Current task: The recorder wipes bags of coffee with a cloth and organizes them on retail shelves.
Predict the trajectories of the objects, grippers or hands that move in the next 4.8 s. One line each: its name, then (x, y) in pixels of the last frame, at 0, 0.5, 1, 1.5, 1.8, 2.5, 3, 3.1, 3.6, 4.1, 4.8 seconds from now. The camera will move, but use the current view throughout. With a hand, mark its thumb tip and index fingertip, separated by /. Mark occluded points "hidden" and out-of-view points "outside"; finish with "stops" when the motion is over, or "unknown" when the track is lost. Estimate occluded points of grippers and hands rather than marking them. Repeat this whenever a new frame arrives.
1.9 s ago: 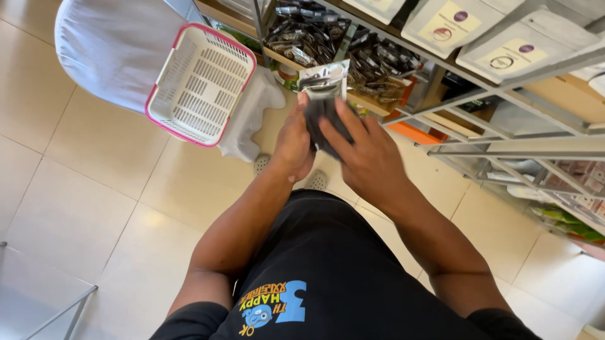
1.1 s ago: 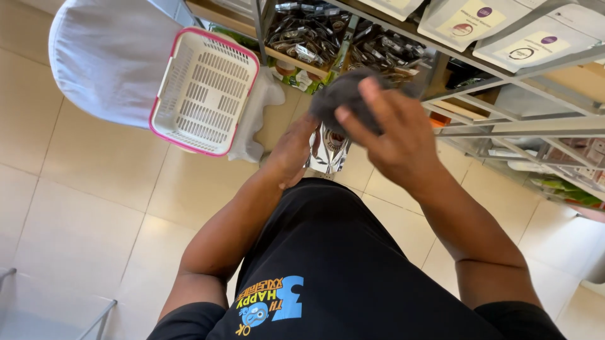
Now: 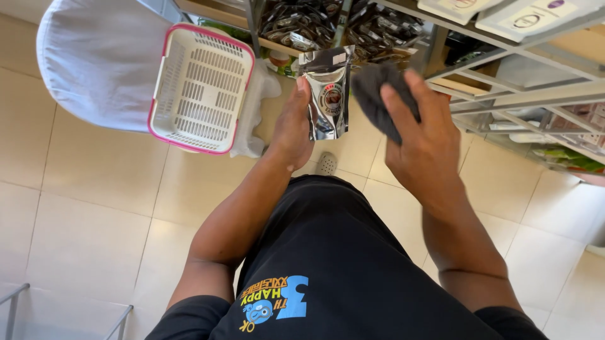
dark gray cloth: (380, 96) (377, 97) (397, 142) (365, 136) (385, 138) (351, 118) (362, 76) (322, 89) (362, 74) (311, 120) (371, 167)
small silver coffee pouch: (327, 94) (332, 96) (333, 96) (349, 122) (356, 140) (342, 144) (325, 109) (313, 122) (286, 76) (276, 66) (340, 109)
left hand: (300, 81)/(322, 67) (304, 82)/(333, 71) (303, 90)/(323, 75) (330, 107)/(369, 106) (343, 129)/(363, 120) (327, 126)/(341, 109) (304, 106)/(319, 90) (304, 103)/(317, 85) (258, 76)/(278, 51) (250, 66)/(275, 49) (326, 91)/(339, 92)
right hand: (396, 120)/(388, 92) (396, 113)/(391, 72) (411, 147)/(404, 115) (373, 156)/(369, 133) (394, 151)/(399, 130) (367, 134)/(356, 118) (373, 100)/(380, 67) (329, 120)/(325, 86) (363, 97)/(365, 68) (323, 152)/(314, 115) (381, 182)/(388, 151)

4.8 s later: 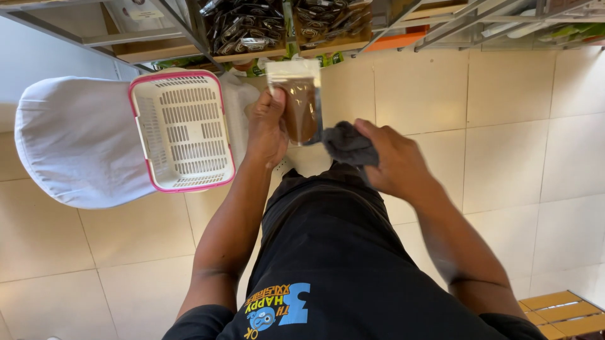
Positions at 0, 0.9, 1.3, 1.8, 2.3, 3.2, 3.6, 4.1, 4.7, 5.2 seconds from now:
dark gray cloth: (350, 146) (419, 155) (423, 115) (386, 63) (356, 63) stops
small silver coffee pouch: (297, 102) (406, 138) (391, 102) (355, 23) (351, 20) (345, 27) (345, 30) (338, 24) stops
left hand: (275, 92)/(289, 86) (405, 128)/(408, 131) (377, 120)/(383, 102) (345, 34)/(348, 23) (342, 26)/(344, 18) (335, 33)/(337, 24) (333, 38)/(335, 29) (330, 40)/(327, 30) (312, 38)/(306, 36) (314, 40)/(309, 39)
right hand: (367, 156)/(359, 124) (443, 152)/(419, 136) (408, 121)/(396, 107) (393, 65)/(384, 42) (353, 60)/(347, 37) (348, 57)/(342, 47) (349, 58)/(345, 45) (350, 53)/(343, 40) stops

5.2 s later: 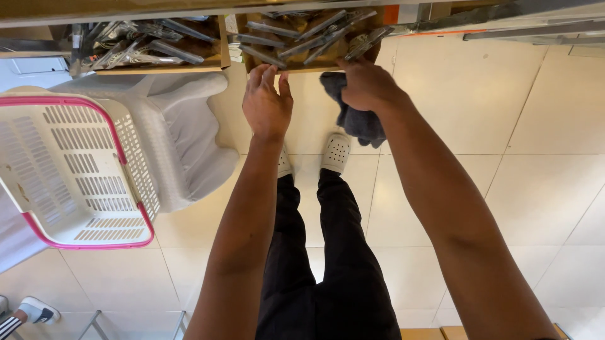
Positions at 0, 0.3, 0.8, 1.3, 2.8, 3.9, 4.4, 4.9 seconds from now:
dark gray cloth: (357, 115) (361, 113) (359, 111) (358, 111) (338, 108) (400, 210) outside outside
left hand: (285, 74)/(277, 67) (285, 76)/(277, 71) (286, 77)/(279, 70) (290, 78)/(282, 70) (280, 88)/(280, 88) outside/(175, 335) outside unknown
right hand: (354, 94)/(341, 57) (356, 87)/(342, 57) (354, 82)/(343, 62) (351, 82)/(335, 57) (347, 99)/(335, 67) (401, 199)/(397, 176) outside unknown

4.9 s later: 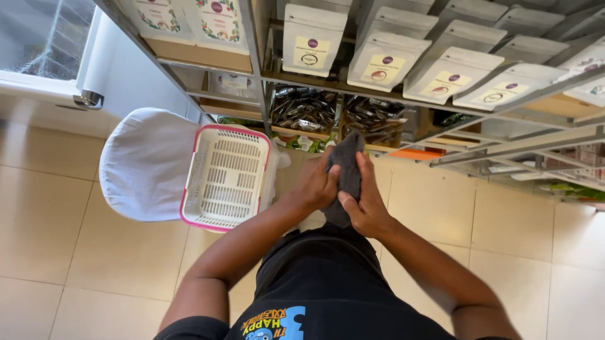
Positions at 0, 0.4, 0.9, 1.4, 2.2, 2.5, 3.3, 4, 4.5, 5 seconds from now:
dark gray cloth: (344, 175) (392, 138) (357, 104) (346, 86) outside outside outside (377, 45) (235, 158) (203, 190)
white coffee bag with yellow label: (311, 45) (311, 45) (311, 45) (314, 39) (317, 39) (317, 42) (318, 42) (311, 112) (220, 202) (207, 222)
white coffee bag with yellow label: (317, 5) (317, 5) (317, 5) (317, 5) outside outside (313, 5) (294, 83) (205, 187) (193, 215)
left hand: (342, 165)/(342, 149) (339, 88)/(338, 77) (288, 25)/outside (290, 10)/outside (296, 15)/(294, 8) (299, 20)/(296, 13) (294, 18)/(293, 13) (274, 107)/(275, 104) (193, 216)/(193, 214) (188, 230)/(187, 227)
right hand: (346, 195)/(360, 156) (409, 131)/(400, 113) (342, 91)/(341, 82) (331, 55)/(340, 54) outside outside outside (317, 72)/(322, 71) (204, 186)/(208, 182) (185, 215)/(188, 211)

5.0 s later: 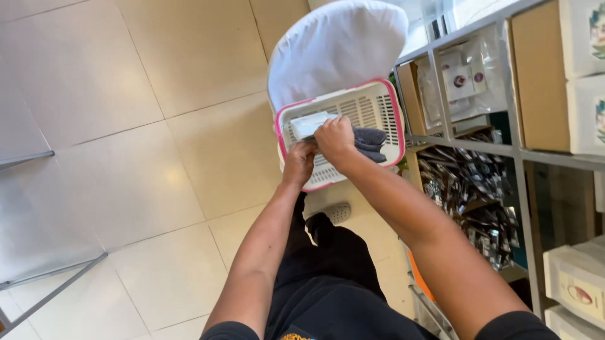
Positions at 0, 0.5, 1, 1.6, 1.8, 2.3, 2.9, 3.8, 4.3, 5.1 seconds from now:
dark gray cloth: (367, 144) (347, 136) (342, 143) (442, 153) (561, 229) outside outside outside outside (415, 89)
white coffee bag with yellow label: (312, 144) (297, 144) (294, 150) (303, 116) stops
white coffee bag with yellow label: (311, 126) (301, 128) (297, 133) (300, 95) stops
white coffee bag with yellow label: outside outside outside outside outside outside (592, 146) (587, 165) (487, 196) (341, 104)
white coffee bag with yellow label: hidden hidden hidden hidden hidden hidden outside outside (528, 186) (343, 80)
left hand: (312, 150)/(316, 147) (304, 151)/(305, 148) (303, 159)/(299, 152) (390, 145)/(394, 131) (534, 179)/(550, 170) outside outside outside (543, 234)/(574, 228) (360, 110)/(361, 108)
right hand: (326, 136)/(329, 133) (310, 132)/(313, 130) (303, 138)/(307, 131) (443, 143)/(445, 138) (576, 209)/(578, 206) outside outside outside outside (369, 82)/(370, 81)

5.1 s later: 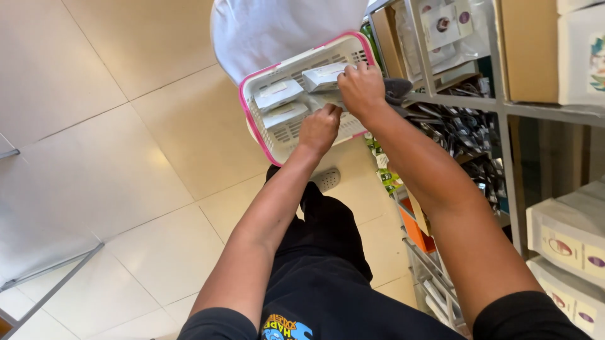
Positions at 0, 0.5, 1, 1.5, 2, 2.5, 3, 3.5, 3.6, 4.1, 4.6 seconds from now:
dark gray cloth: (395, 91) (369, 83) (365, 95) (394, 128) outside outside outside outside outside outside (434, 209)
white coffee bag with yellow label: (326, 99) (316, 88) (317, 90) (343, 94) stops
white coffee bag with yellow label: (324, 76) (313, 68) (314, 71) (339, 73) stops
white coffee bag with yellow label: outside outside outside outside outside outside outside outside outside (583, 181) (359, 150)
left hand: (337, 116)/(339, 113) (320, 104)/(320, 104) (316, 107)/(318, 99) (378, 128)/(373, 121) outside outside outside outside outside outside (371, 187)/(370, 183)
right hand: (347, 85)/(347, 83) (323, 76)/(326, 72) (320, 80)/(324, 71) (391, 118)/(397, 108) outside outside outside outside outside outside (389, 194)/(385, 186)

